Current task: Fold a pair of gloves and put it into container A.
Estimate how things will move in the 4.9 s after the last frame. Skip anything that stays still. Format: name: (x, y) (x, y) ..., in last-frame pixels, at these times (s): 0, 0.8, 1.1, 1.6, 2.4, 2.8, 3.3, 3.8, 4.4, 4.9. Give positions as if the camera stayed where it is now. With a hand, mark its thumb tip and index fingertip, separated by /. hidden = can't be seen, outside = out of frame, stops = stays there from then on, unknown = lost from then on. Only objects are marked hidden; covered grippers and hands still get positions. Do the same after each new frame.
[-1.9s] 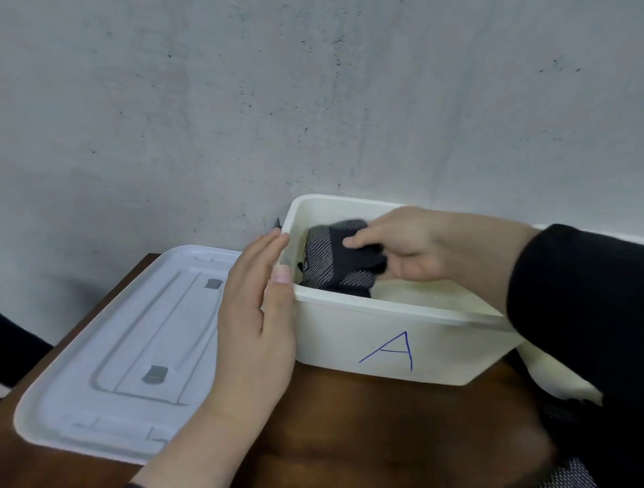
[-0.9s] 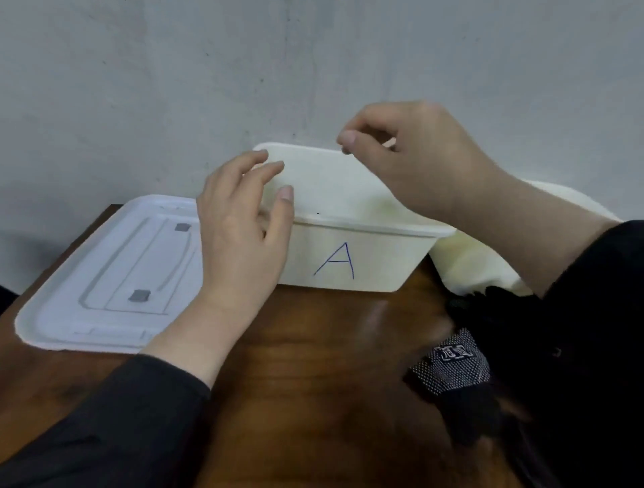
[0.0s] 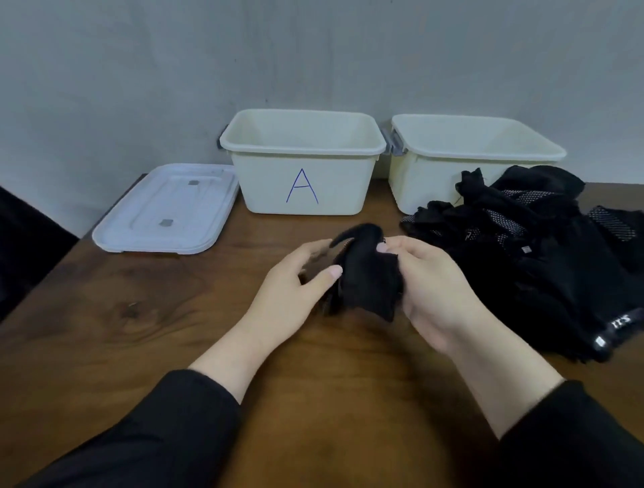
black knit glove with dotted palm: (365, 274) (327, 297) (323, 300) (334, 311) stops
black knit glove with dotted palm: hidden (479, 351) (479, 351) (479, 351) (353, 308) (331, 284) (331, 279) (382, 254) (409, 259) (388, 267)
left hand: (336, 267)/(339, 243) (301, 243)/(301, 216) (307, 298)/(300, 273) (308, 281)/(314, 269) (319, 286)/(329, 276) (293, 266)/(307, 266) (268, 253)/(277, 242) (339, 312)/(332, 292) (326, 318)/(326, 326) (353, 253)/(342, 207)
right hand: (384, 248)/(364, 251) (349, 321)/(362, 280) (346, 332)/(343, 320) (441, 324)/(449, 299) (357, 278)/(356, 277) (391, 264)/(375, 248) (380, 254)/(370, 247) (386, 199)/(387, 201) (422, 199)/(417, 206) (378, 185)/(370, 189)

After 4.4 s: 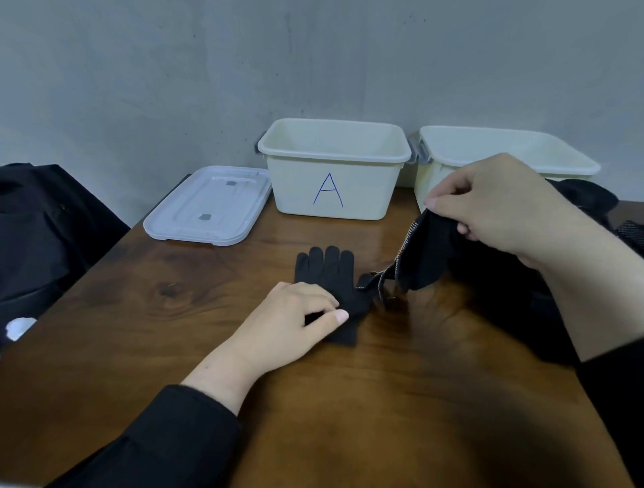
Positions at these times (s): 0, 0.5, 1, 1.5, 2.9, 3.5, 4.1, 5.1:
black knit glove with dotted palm: (419, 254) (397, 255) (369, 238) (411, 187) (416, 289) stops
smooth black fabric glove: (586, 196) (586, 196) (586, 196) (586, 196) (586, 196) (538, 195) (483, 187) (518, 201)
left hand: (341, 309)/(341, 318) (369, 248)/(362, 207) (332, 214)/(334, 228) (327, 296)/(324, 266) (464, 288)/(457, 269) (449, 261)/(443, 247) (433, 167)/(409, 146) (487, 192)/(481, 202)
right hand: (438, 203)/(434, 210) (394, 186)/(388, 189) (404, 185)/(411, 197) (438, 163)/(434, 159) (556, 230)/(548, 214) (539, 190)/(554, 190) (507, 130)/(506, 151) (574, 199)/(576, 200)

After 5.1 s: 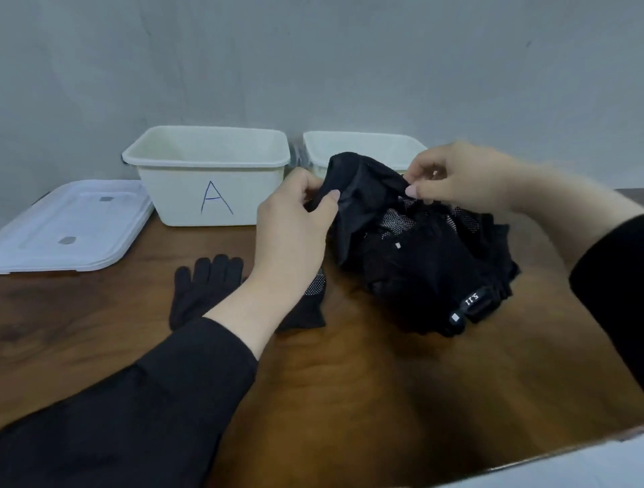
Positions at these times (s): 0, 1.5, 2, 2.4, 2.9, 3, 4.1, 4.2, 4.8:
black knit glove with dotted palm: (310, 297) (310, 297) (310, 297) (310, 297) (310, 297) (310, 297) (310, 297) (310, 297) (286, 269)
smooth black fabric glove: (360, 196) hidden (424, 195) stops
black knit glove with dotted palm: hidden (421, 202) (371, 155) (279, 232) (228, 230) (223, 225) (282, 211) (286, 210) (338, 178)
left hand: (334, 190)/(330, 199) (395, 262)/(394, 225) (332, 176)/(317, 146) (265, 229)/(271, 224) (183, 221)/(198, 227) (180, 217)/(196, 223) (202, 275)/(202, 259) (219, 279)/(222, 270) (283, 267)/(284, 276)
right hand: (407, 191)/(408, 192) (433, 188)/(424, 189) (390, 105)/(377, 108) (251, 200)/(267, 200) (272, 180)/(262, 177) (275, 173)/(255, 177) (295, 162)/(296, 155) (301, 157)/(294, 151) (364, 125)/(355, 130)

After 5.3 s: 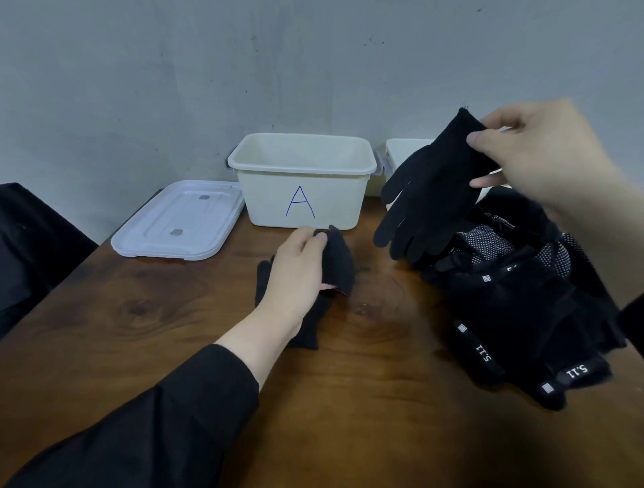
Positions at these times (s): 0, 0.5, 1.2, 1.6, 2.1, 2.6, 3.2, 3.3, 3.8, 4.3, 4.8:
black knit glove with dotted palm: (302, 322) (302, 322) (281, 291) (279, 293) (275, 311) (275, 311) (275, 311) (275, 311) hidden hidden hidden
black knit glove with dotted palm: (335, 262) (392, 306) (386, 310) stops
black knit glove with dotted palm: (433, 189) (410, 197) (372, 214) (370, 213) (345, 219) (304, 241) (291, 300) (292, 299) (272, 286) stops
black knit glove with dotted palm: hidden hidden hidden hidden hidden hidden hidden hidden (468, 231) (464, 233) (456, 168)
left hand: (318, 233)/(333, 238) (387, 326)/(384, 306) (278, 321)/(286, 315) (289, 335)/(295, 305) (258, 297)/(265, 290) (281, 237)/(287, 243) (275, 291)/(269, 266) (276, 280)/(274, 262) (373, 257)/(368, 246) (368, 268)/(364, 256) (359, 253)/(359, 241)
right hand: (473, 136)/(463, 141) (443, 142)/(436, 151) (404, 166)/(395, 171) (401, 166)/(394, 171) (371, 194)/(358, 190) (318, 228)/(315, 235) (290, 350)/(290, 341) (291, 348)/(288, 337) (455, 223)/(454, 212) (440, 224)/(458, 228) (475, 114)/(459, 125)

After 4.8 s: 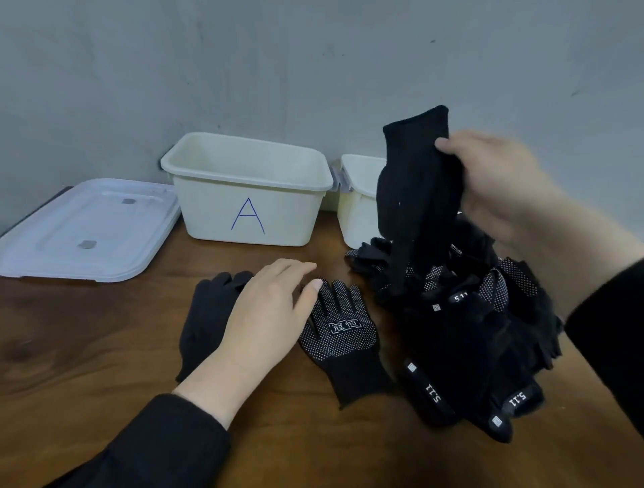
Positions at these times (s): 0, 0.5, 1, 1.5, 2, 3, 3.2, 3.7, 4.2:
black knit glove with dotted palm: (342, 337) (342, 337) (345, 323) (332, 322) (342, 347) (327, 311) (318, 276) (312, 312) (289, 227)
black knit glove with dotted palm: (209, 317) (209, 317) (209, 317) (209, 317) (241, 328) (214, 340) stops
black knit glove with dotted palm: (418, 196) (334, 249) (398, 230) (412, 248) (376, 270) (415, 237) (434, 217) (406, 230) (413, 227)
left hand: (316, 280)/(314, 265) (297, 264)/(314, 267) (379, 385)/(362, 352) (349, 370)/(347, 364) (231, 340)/(217, 308) (353, 328)/(348, 329) (297, 266)/(310, 257) (320, 364)/(324, 337) (248, 182)/(256, 186)
right hand: (438, 143)/(422, 152) (347, 197)/(332, 202) (422, 179)/(417, 165) (443, 211)/(420, 196) (405, 219)/(387, 223) (459, 193)/(451, 197) (490, 174)/(484, 174) (449, 189)/(439, 189) (461, 177)/(460, 179)

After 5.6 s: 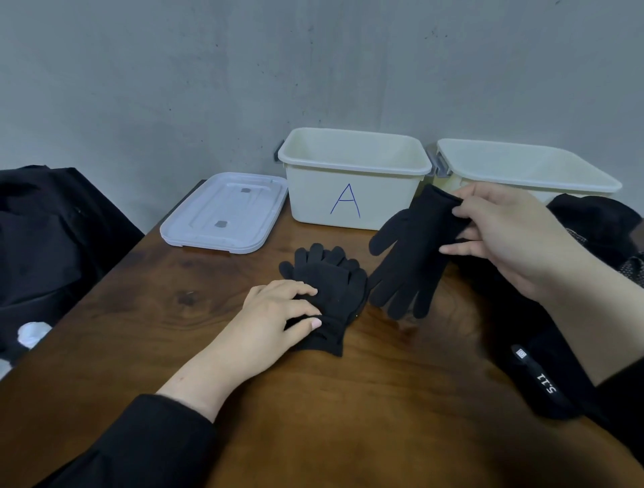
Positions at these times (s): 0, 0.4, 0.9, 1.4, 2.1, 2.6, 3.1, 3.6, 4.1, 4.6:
black knit glove with dotted palm: (416, 250) (429, 239) (408, 286) (400, 301) (415, 306) (430, 326) stops
black knit glove with dotted palm: hidden hidden hidden (572, 235) (572, 235) (572, 235) (572, 233) (599, 151) (399, 249) (391, 268)
left hand: (317, 317)/(324, 315) (316, 304)/(322, 302) (321, 314)/(327, 313) (403, 331)/(399, 304) (387, 316)/(401, 315) (439, 279)/(435, 268) (444, 287)/(441, 275) (444, 255)/(439, 225) (373, 244)/(386, 253) (360, 245)/(370, 250)
right hand: (455, 208)/(440, 206) (473, 203)/(462, 202) (460, 299)/(443, 298) (442, 349)/(437, 306) (431, 339)/(432, 330) (560, 220)/(556, 202) (573, 245)/(585, 241) (605, 103)/(610, 116) (425, 221)/(404, 240) (424, 239)/(413, 264)

